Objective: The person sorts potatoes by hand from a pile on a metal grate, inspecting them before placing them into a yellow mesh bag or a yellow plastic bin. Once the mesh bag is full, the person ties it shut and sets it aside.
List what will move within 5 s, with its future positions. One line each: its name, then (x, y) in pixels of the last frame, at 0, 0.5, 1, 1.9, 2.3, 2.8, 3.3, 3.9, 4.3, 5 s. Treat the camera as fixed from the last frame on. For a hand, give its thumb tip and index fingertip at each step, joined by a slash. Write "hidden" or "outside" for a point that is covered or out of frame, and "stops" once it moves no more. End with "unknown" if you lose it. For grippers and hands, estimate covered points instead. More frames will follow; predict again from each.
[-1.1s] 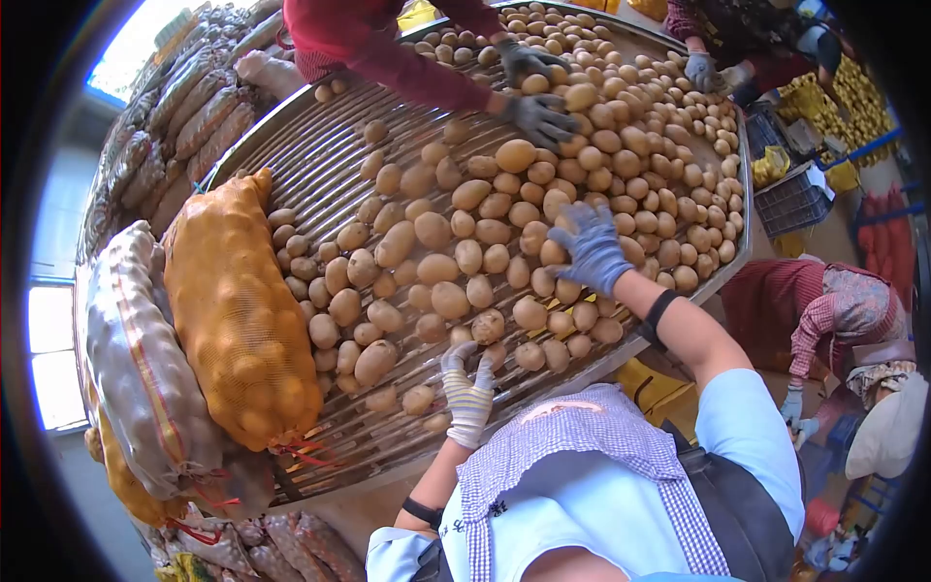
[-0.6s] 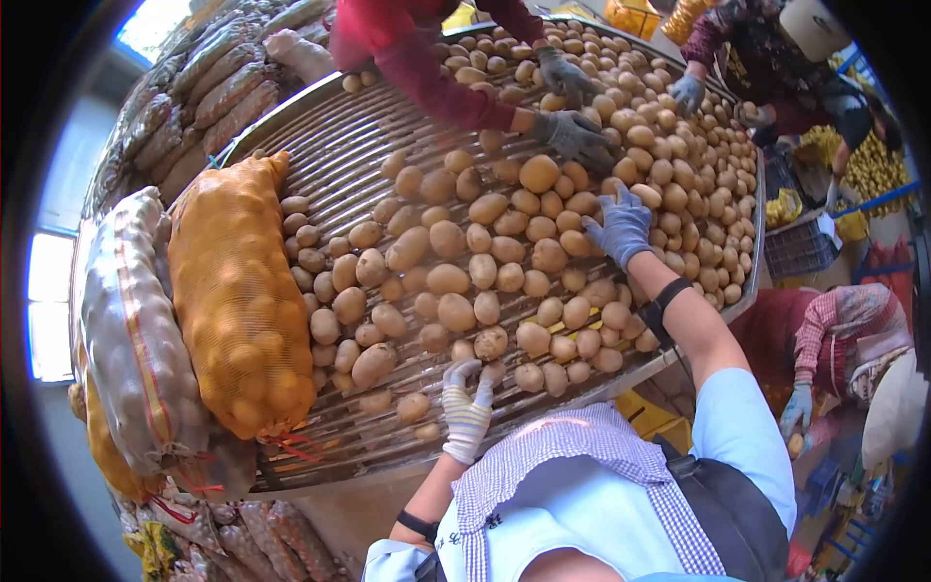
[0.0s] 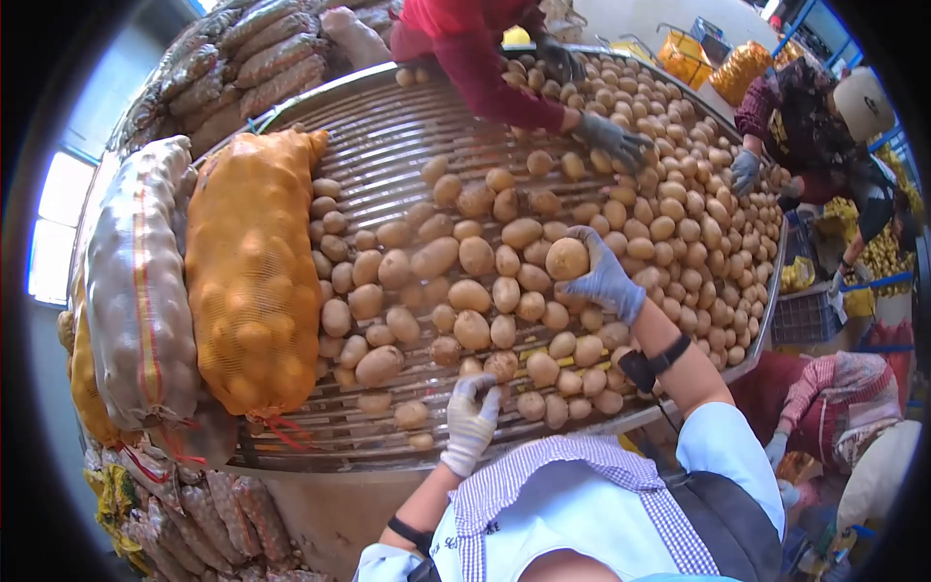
large round yellow potato: (567, 259) (592, 405) (626, 460) (665, 517) (666, 522) (664, 534) (658, 538) hidden hidden hidden
oval pale potato: hidden hidden hidden hidden hidden hidden hidden hidden (468, 341) (462, 369)
left hand: (495, 391)/(492, 380) (582, 418)/(584, 404) (624, 465)/(633, 423) (670, 484)/(679, 476) (675, 520)/(685, 502) (660, 526)/(678, 517) (647, 535)/(660, 528) (564, 449)/(566, 441) (455, 416)/(446, 400) (419, 387)/(411, 376)
right hand: (553, 287)/(562, 236) (566, 436)/(587, 372) (660, 442)/(616, 436) (690, 505)/(664, 502) (690, 515)/(661, 507) (687, 537)/(668, 518) (680, 541)/(663, 525) (633, 470)/(627, 456) (479, 395)/(479, 353) (468, 386)/(462, 351)

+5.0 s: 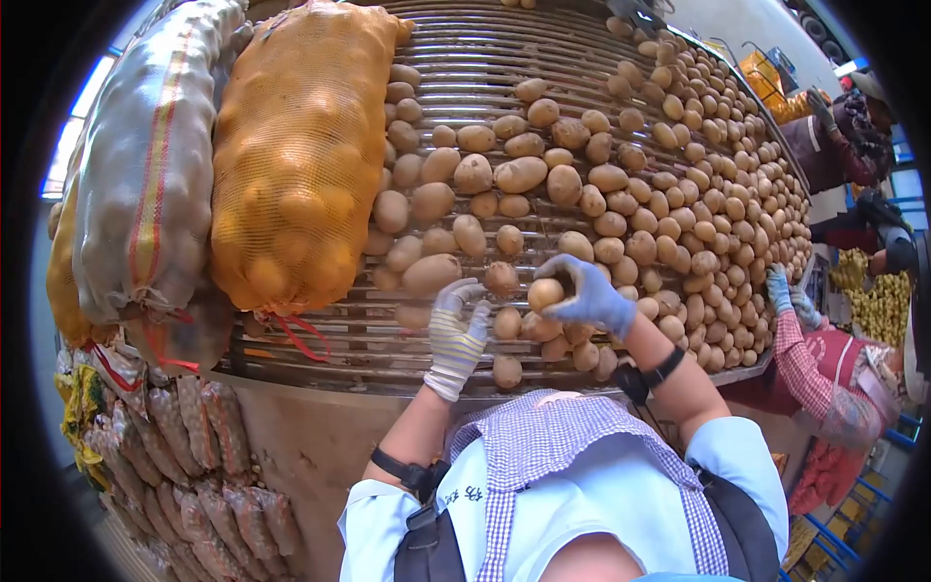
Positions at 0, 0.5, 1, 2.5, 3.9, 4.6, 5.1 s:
oval pale potato: (545, 295) (662, 394) (708, 461) hidden hidden hidden hidden
left hand: (488, 306)/(481, 292) (599, 365)/(607, 357) (673, 430)/(680, 420) (477, 308)/(475, 298) (466, 301)/(448, 277) (307, 368)/(303, 365) (448, 438)/(443, 426)
right hand: (544, 315)/(541, 277) (679, 406)/(657, 349) (682, 464)/(711, 443) (594, 181)/(613, 157) (590, 330)/(597, 297) (596, 326)/(599, 294) (455, 442)/(413, 428)

